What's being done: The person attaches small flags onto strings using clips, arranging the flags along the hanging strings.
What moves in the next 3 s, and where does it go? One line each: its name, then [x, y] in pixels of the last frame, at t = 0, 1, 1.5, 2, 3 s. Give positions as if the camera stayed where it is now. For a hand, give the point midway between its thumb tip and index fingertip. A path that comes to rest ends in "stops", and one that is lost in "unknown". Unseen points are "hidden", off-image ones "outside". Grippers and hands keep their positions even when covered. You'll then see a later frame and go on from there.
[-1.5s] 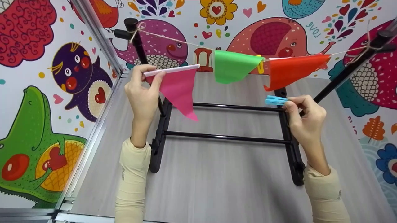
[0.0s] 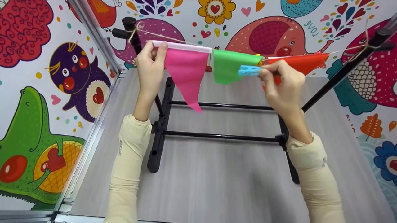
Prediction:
light blue clothespin: [250, 71] [221, 42] [212, 42] [209, 44] [208, 49]
right hand: [261, 71] [231, 40] [221, 40] [218, 40] [215, 45]

